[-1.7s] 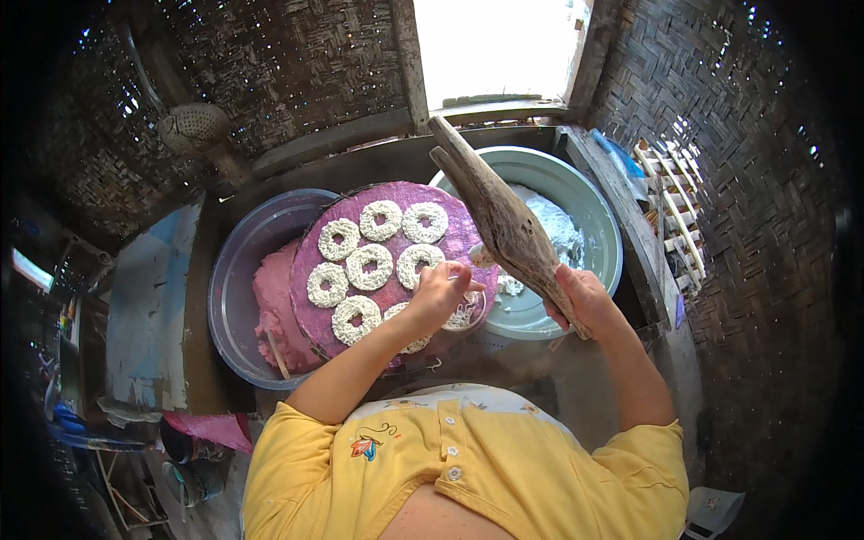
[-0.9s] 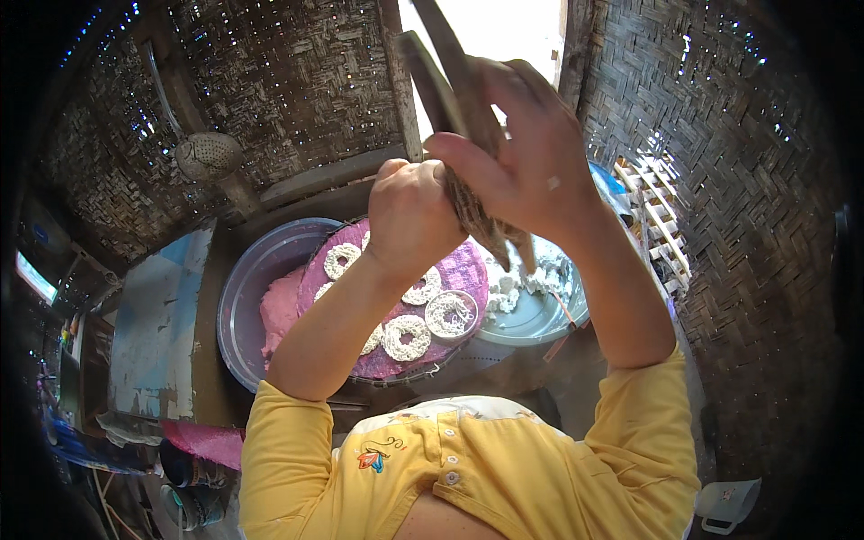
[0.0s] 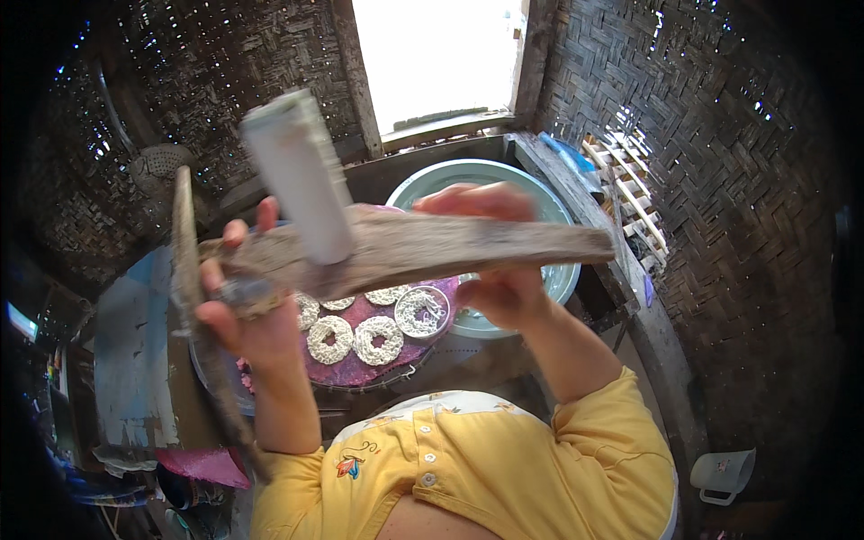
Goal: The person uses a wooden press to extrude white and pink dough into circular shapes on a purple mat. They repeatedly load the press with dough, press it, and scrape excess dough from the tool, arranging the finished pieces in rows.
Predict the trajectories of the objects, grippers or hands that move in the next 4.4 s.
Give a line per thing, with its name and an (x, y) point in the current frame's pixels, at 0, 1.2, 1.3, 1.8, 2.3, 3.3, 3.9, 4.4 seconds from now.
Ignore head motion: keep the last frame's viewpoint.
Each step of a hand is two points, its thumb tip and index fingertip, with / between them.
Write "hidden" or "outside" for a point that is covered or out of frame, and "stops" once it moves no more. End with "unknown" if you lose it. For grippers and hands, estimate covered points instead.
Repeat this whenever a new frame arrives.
wooden press for white dough: (304, 256) (159, 420) (161, 421) (245, 361) (468, 250) (453, 249) (467, 263) (432, 246)
wooden-handled spatula for white dough: hidden (539, 245) (543, 253) (558, 269) (590, 176) (614, 180) (575, 212) (574, 198)
left hand: (200, 319)/(213, 286) (133, 471)/(131, 450) (133, 471)/(131, 450) (176, 399)/(175, 373) (472, 249)/(462, 228) (466, 250)/(458, 230) (472, 256)/(463, 243) (439, 237)/(442, 200)
right hand: (447, 283)/(452, 212) (535, 254)/(520, 259) (540, 261)/(523, 266) (567, 274)/(558, 267) (609, 198)/(594, 188) (606, 190)/(610, 171) (541, 226)/(542, 221) (567, 220)/(576, 190)

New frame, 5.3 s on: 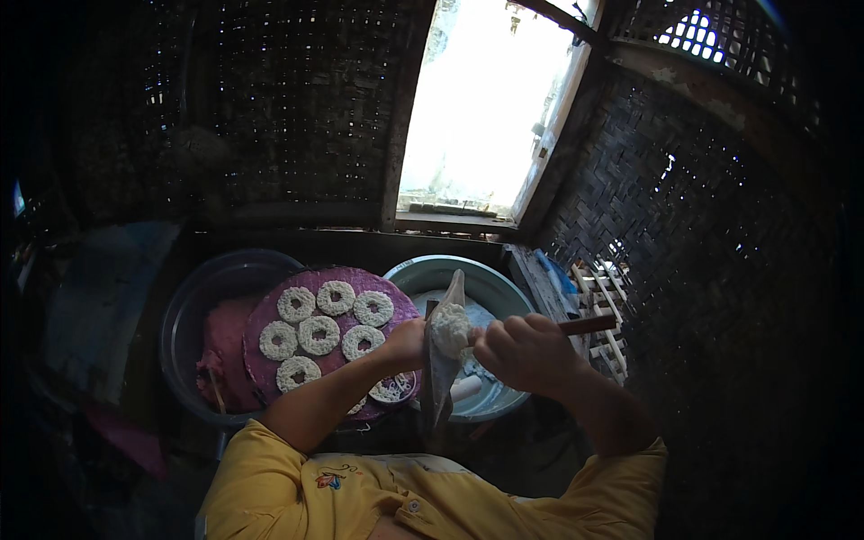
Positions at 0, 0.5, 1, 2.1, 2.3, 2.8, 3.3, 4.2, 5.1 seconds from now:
wooden press for white dough: (443, 351) (446, 326) (441, 330) (307, 321) (270, 325) (257, 307) (342, 302) (385, 316) (460, 345)
wooden-handled spatula for white dough: (533, 333) (501, 336) (505, 341) (476, 383) (472, 389) stops
left hand: (451, 356)/(448, 336) (446, 314)/(449, 299) (439, 321)/(437, 300) (318, 318)/(321, 298) (276, 332)/(272, 308) (266, 309)/(260, 284) (335, 320)/(331, 276) (377, 345)/(373, 320) (259, 327)/(252, 327)
right hand: (483, 341)/(490, 341) (492, 346)/(499, 340) (493, 347)/(504, 337) (414, 417)/(419, 403) (385, 437)/(386, 421) (417, 411)/(421, 401) (483, 360)/(380, 361) (380, 381)/(388, 318) (456, 435)/(445, 362)

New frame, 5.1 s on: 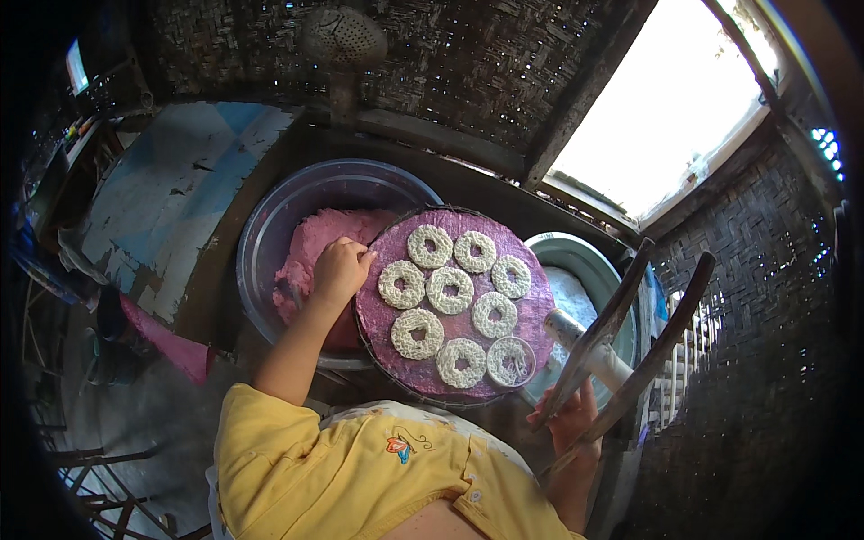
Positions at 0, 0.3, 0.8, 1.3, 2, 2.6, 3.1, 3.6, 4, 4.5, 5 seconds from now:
wooden press for white dough: (607, 362) (605, 371) (590, 367) (605, 388) (551, 335) (533, 333) (475, 289) (300, 271) (306, 275) (299, 271) (500, 273)
round ring mold: (510, 362) (510, 362) (510, 362) (510, 362) (510, 362) (510, 362) (510, 362) (488, 365) (518, 339) (524, 324) (532, 326)
left hand: (372, 256)/(363, 253) (379, 243)/(371, 239) (445, 228)/(436, 187) (615, 299)/(662, 226) (508, 216)/(523, 234) (483, 191)/(510, 212) (484, 299)/(488, 271) (363, 282)/(355, 273) (370, 288)/(362, 278) (349, 290)/(344, 270) (486, 288)/(483, 257)
right hand: (578, 448)/(579, 367) (570, 456)/(573, 372) (580, 459)/(561, 378) (648, 451)/(576, 416) (586, 394)/(567, 390) (557, 398)/(538, 376) (545, 359)/(544, 342) (521, 362)/(526, 368) (547, 348)/(550, 353) (553, 335)/(555, 344) (572, 366)/(517, 334)

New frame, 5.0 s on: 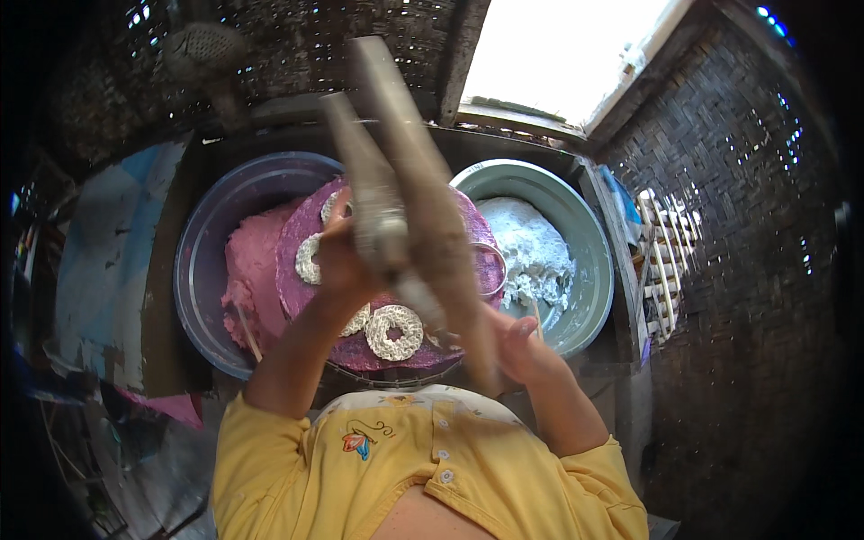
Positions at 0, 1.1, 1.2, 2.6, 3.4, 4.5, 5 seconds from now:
wooden press for white dough: (412, 229) (524, 255) (521, 255) (609, 305) hidden hidden hidden
wooden press for pink dough: hidden hidden hidden hidden hidden (225, 404) (445, 293)
left hand: (404, 251)/(392, 217) (428, 143)/(469, 139) (422, 141)/(464, 137) (306, 65)/(412, 46) (279, 368)/(258, 361) (242, 407)/(240, 387) (383, 307)/(366, 287)
right hand: (521, 317)/(457, 290) (578, 282)/(547, 303) (574, 281)/(544, 303) (588, 405)/(590, 349) (466, 399)/(484, 364) (457, 402)/(449, 382) (424, 449)/(768, 460)

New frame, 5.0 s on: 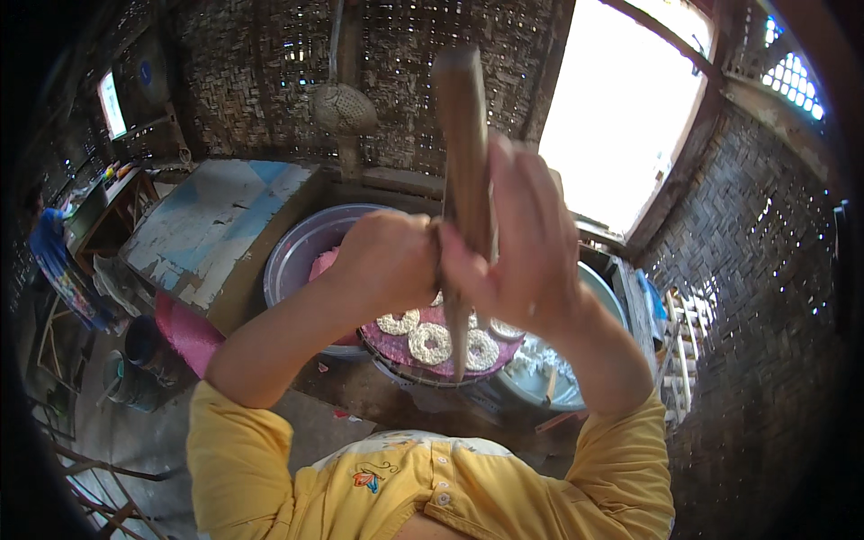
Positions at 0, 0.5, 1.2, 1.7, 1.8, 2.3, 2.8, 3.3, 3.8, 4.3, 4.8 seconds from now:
wooden press for pink dough: (466, 216) (352, 273) (189, 252) (182, 293) (178, 297) (174, 313) (172, 324) (188, 315) (263, 324) (274, 301) (266, 297)
wooden-handled spatula for pink dough: (314, 321) (314, 321) (314, 321) (351, 291) (367, 277) (353, 300) (341, 318) (332, 281) (336, 245) (320, 266) (311, 217)
left hand: (436, 263)/(430, 248) (299, 330)/(286, 304) (146, 267)/(139, 240) (156, 305)/(152, 275) (147, 307)/(143, 276) (148, 323)/(135, 293) (158, 334)/(145, 311) (202, 307)/(196, 289) (266, 323)/(264, 285) (280, 300)/(273, 275) (264, 289)/(258, 267)
right hand: (443, 225)/(477, 136) (358, 288)/(360, 188) (290, 288)/(289, 263) (346, 299)/(349, 289) (359, 290)/(361, 283) (343, 306)/(349, 309) (336, 325)/(346, 325) (344, 290)/(349, 293) (348, 250)/(329, 232) (280, 286)/(276, 266) (322, 211)/(322, 210)

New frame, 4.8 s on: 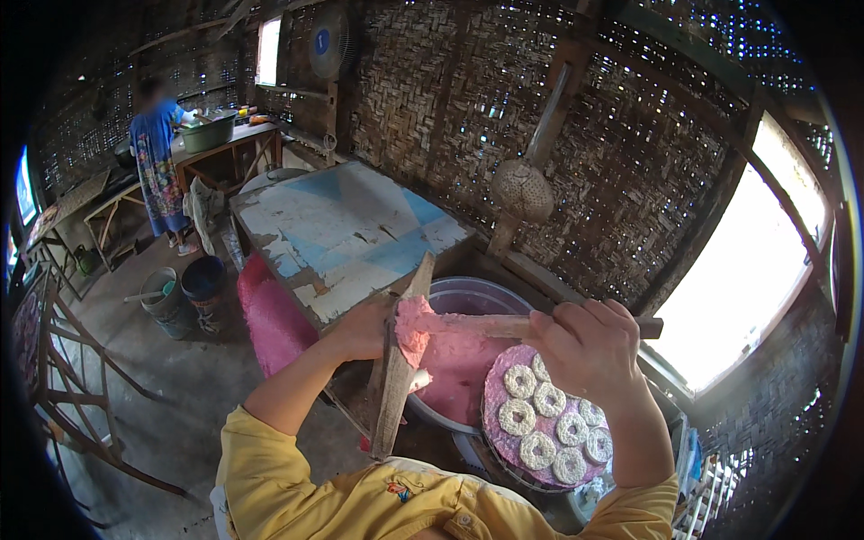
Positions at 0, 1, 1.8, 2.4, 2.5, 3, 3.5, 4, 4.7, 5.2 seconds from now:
wooden press for pink dough: (405, 348) (428, 326) (373, 320) (392, 329) (436, 353) (525, 391) (569, 406) (621, 445) (585, 426) (572, 388)
wooden-handled spatula for pink dough: (533, 325) (481, 308) (447, 340) hidden hidden hidden (419, 368) stops
left hand: (411, 343)/(405, 314) (434, 309)/(432, 290) (372, 282)/(375, 276) (365, 327)/(377, 288) (406, 353)/(420, 295) (488, 422)/(509, 385) (555, 436)/(557, 414) (618, 342)/(642, 309) (543, 326)/(579, 326) (527, 277)/(567, 281)
right hand: (549, 328)/(555, 330) (494, 326)/(507, 319) (463, 350)/(473, 339) (499, 368)/(421, 369) (547, 392)/(485, 342) (522, 458)/(571, 399) (565, 467)/(588, 407) (662, 496)/(595, 483) (624, 464)/(591, 468) (611, 430)/(580, 435)

